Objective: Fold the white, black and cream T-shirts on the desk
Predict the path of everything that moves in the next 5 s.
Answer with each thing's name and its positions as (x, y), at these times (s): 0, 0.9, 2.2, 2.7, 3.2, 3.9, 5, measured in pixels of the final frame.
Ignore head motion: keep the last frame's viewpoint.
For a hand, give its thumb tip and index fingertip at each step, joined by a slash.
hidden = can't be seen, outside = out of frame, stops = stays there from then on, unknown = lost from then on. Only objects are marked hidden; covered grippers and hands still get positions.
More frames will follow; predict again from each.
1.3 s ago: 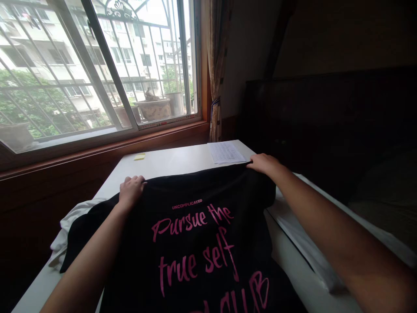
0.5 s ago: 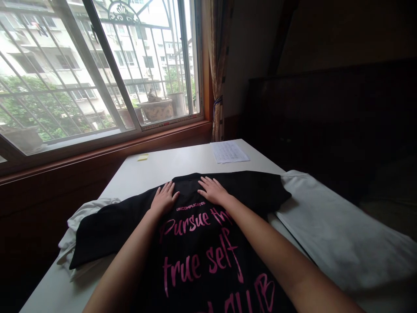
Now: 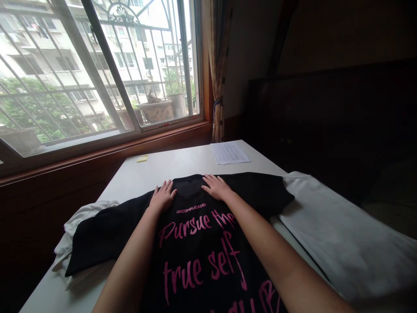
black T-shirt with pink lettering: (197, 252) (199, 252) (200, 253) (199, 252) (200, 253) (201, 248) (204, 267)
left hand: (176, 190)/(173, 182) (170, 190)/(168, 182) (173, 218)/(172, 204) (164, 215)/(162, 202) (163, 215)/(162, 202) (163, 215)/(162, 202) outside

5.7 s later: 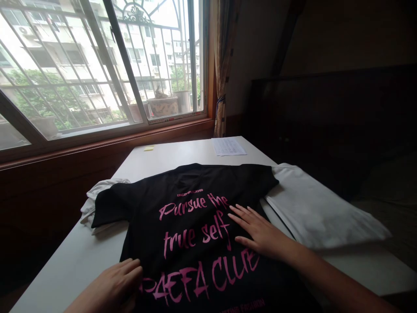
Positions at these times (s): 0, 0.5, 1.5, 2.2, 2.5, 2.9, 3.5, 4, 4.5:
left hand: (137, 286)/(148, 281) (169, 215)/(172, 201) (170, 178)/(177, 174) (176, 174)/(177, 169) (175, 174)/(179, 167) (179, 175)/(180, 168) (178, 173)/(176, 165) (174, 172)/(176, 169) (169, 176)/(174, 172)
right hand: (237, 239)/(227, 215) (224, 208)/(219, 194) (204, 174)/(200, 174) (201, 169)/(199, 167) (203, 167)/(198, 165) (200, 172)/(196, 166) (202, 169)/(201, 164) (202, 168)/(201, 164) (204, 171)/(202, 167)

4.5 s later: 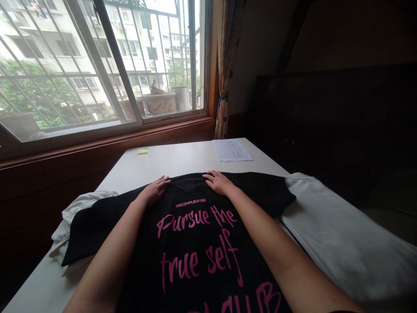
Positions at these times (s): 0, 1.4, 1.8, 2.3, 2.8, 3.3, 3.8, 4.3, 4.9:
left hand: (164, 188)/(171, 181) (168, 193)/(169, 183) (159, 194)/(162, 185) (177, 199)/(182, 192) (197, 224)/(204, 214) stops
right hand: (206, 181)/(203, 176) (200, 203)/(195, 190) (204, 202)/(199, 190) (267, 185)/(266, 178) (284, 203)/(285, 195) (291, 204)/(290, 197) (295, 202)/(297, 204) (294, 198)/(298, 190) (279, 181)/(291, 174)

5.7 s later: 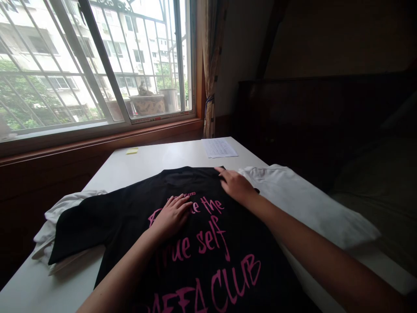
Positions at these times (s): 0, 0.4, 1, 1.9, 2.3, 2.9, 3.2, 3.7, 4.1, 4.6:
right hand: (222, 182)/(214, 169) (230, 211)/(223, 202) (238, 213)/(239, 215) (212, 187)/(211, 179) (210, 199)/(211, 198) (209, 192)/(206, 190) (211, 183)/(212, 174) (212, 180)/(213, 172) (211, 191)/(212, 180) (217, 188)/(217, 178)

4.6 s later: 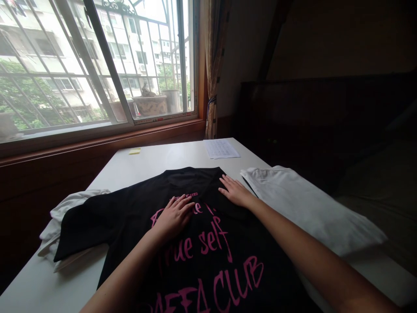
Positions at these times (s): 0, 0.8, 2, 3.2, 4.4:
left hand: (191, 214)/(196, 204) (191, 214)/(196, 204) (191, 213)/(196, 204) (201, 232)/(208, 212) (113, 227)/(117, 213)
right hand: (219, 189)/(219, 179) (219, 174)/(211, 168) (210, 177)/(208, 171) (208, 186)/(205, 176) (208, 200)/(204, 188)

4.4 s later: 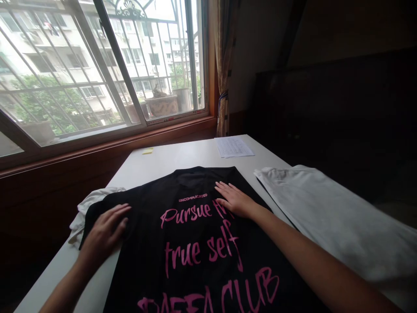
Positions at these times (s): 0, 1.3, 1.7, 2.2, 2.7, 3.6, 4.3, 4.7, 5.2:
left hand: (125, 223)/(129, 210) (126, 222)/(121, 202) (145, 239)/(149, 214) (125, 233)/(130, 216) (121, 222)/(126, 216) (121, 238)/(128, 234) (125, 244)/(124, 247) (140, 235)/(146, 218) (152, 253)/(161, 226)

